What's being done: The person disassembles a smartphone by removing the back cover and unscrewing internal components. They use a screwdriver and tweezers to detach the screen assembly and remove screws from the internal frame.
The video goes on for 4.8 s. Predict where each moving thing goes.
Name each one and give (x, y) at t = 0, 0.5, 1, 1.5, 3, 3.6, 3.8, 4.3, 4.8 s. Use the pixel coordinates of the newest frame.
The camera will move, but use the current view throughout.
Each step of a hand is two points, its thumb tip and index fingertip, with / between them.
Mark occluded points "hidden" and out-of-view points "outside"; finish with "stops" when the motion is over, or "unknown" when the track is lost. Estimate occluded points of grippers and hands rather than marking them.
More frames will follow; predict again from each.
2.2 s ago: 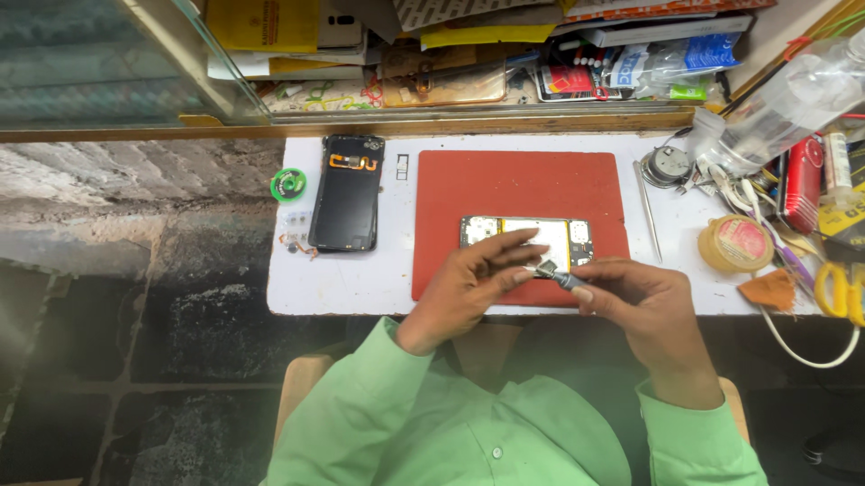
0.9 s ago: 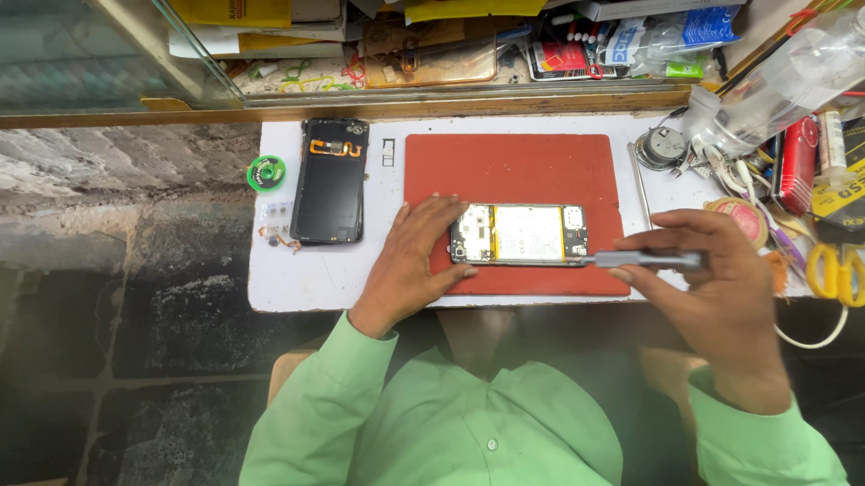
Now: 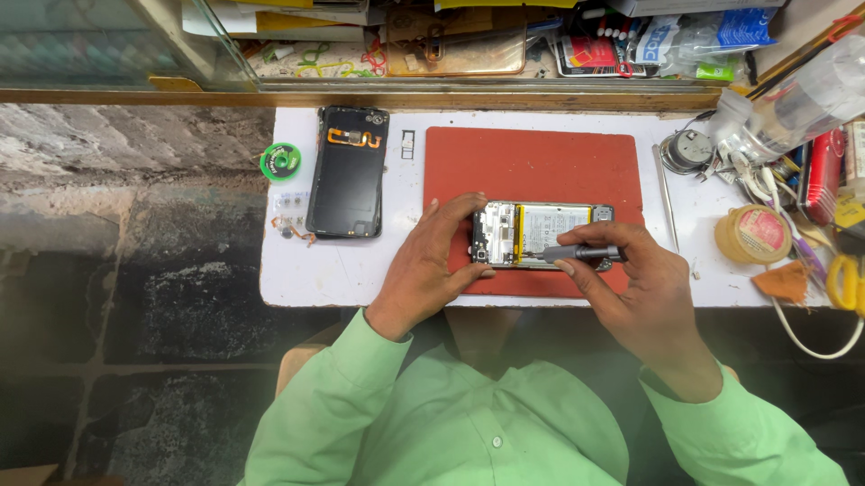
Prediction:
grey precision screwdriver: (573, 252) (563, 235) (557, 230) (548, 219) (524, 209) (533, 203) (528, 209) (550, 222) (591, 228)
left hand: (493, 277)/(481, 202) (491, 276)/(481, 202) (489, 275)/(479, 203) (489, 275)/(478, 202) (490, 271)/(479, 196) (490, 272)/(478, 198) (490, 272)/(478, 198) (494, 268)/(485, 204) (494, 244)/(491, 221)
right hand: (567, 264)/(580, 231) (557, 246)/(571, 217) (550, 244)/(563, 213) (534, 228)/(540, 197) (501, 218)/(488, 190) (508, 211)/(514, 189) (509, 216)/(516, 182) (552, 235)/(545, 213) (585, 242)/(601, 221)

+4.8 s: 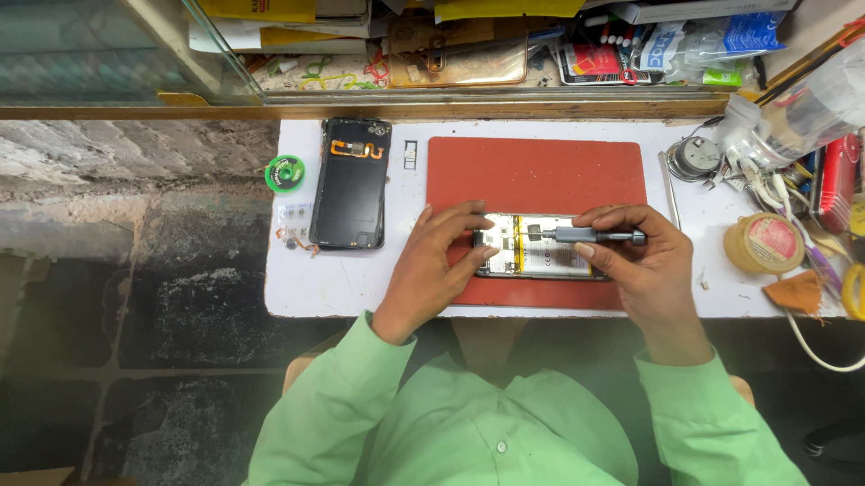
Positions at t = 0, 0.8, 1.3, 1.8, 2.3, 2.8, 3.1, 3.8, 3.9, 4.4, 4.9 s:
grey precision screwdriver: (589, 235) (576, 238) (589, 224) (560, 202) (547, 194) (528, 187) (521, 180) (517, 187) (511, 195) (521, 186) (533, 188)
left hand: (492, 251)/(489, 228) (523, 231)/(527, 223) (488, 236)/(487, 209) (488, 281)/(475, 211) stops
right hand: (584, 249)/(599, 227) (574, 252)/(588, 228) (580, 237)/(594, 210) (551, 216)/(558, 176) (535, 207)/(539, 175) (513, 194)/(520, 184) (500, 185)/(503, 173) (497, 199)/(501, 155) (505, 189)/(509, 161) (503, 194)/(496, 170) (513, 197)/(527, 171)

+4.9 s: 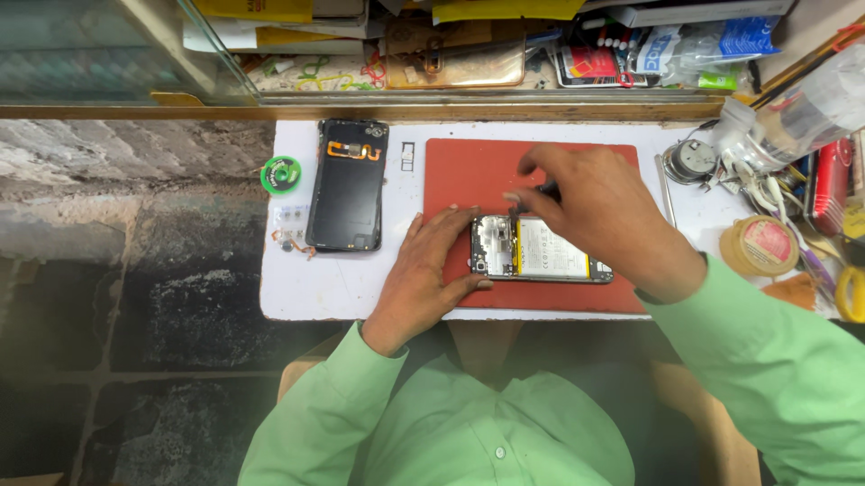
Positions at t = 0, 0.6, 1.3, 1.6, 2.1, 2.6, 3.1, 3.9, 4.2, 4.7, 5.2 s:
grey precision screwdriver: (538, 193) (598, 223) (587, 238) (590, 228) (557, 208) (548, 200) (544, 199) (505, 192) (506, 194) (509, 194) (514, 195)
left hand: (489, 284)/(473, 210) (493, 253)/(484, 210) (534, 227)/(532, 220) (497, 225)/(495, 211) (491, 285)/(475, 211) stops
right hand: (517, 202)/(531, 176) (590, 237)/(607, 215) (580, 251)/(599, 227) (582, 238)/(597, 215) (543, 217)/(553, 182) (530, 211)/(537, 174) (526, 213)/(530, 177) (490, 206)/(485, 175) (488, 214)/(487, 174) (487, 204)/(488, 172) (500, 203)/(496, 176)

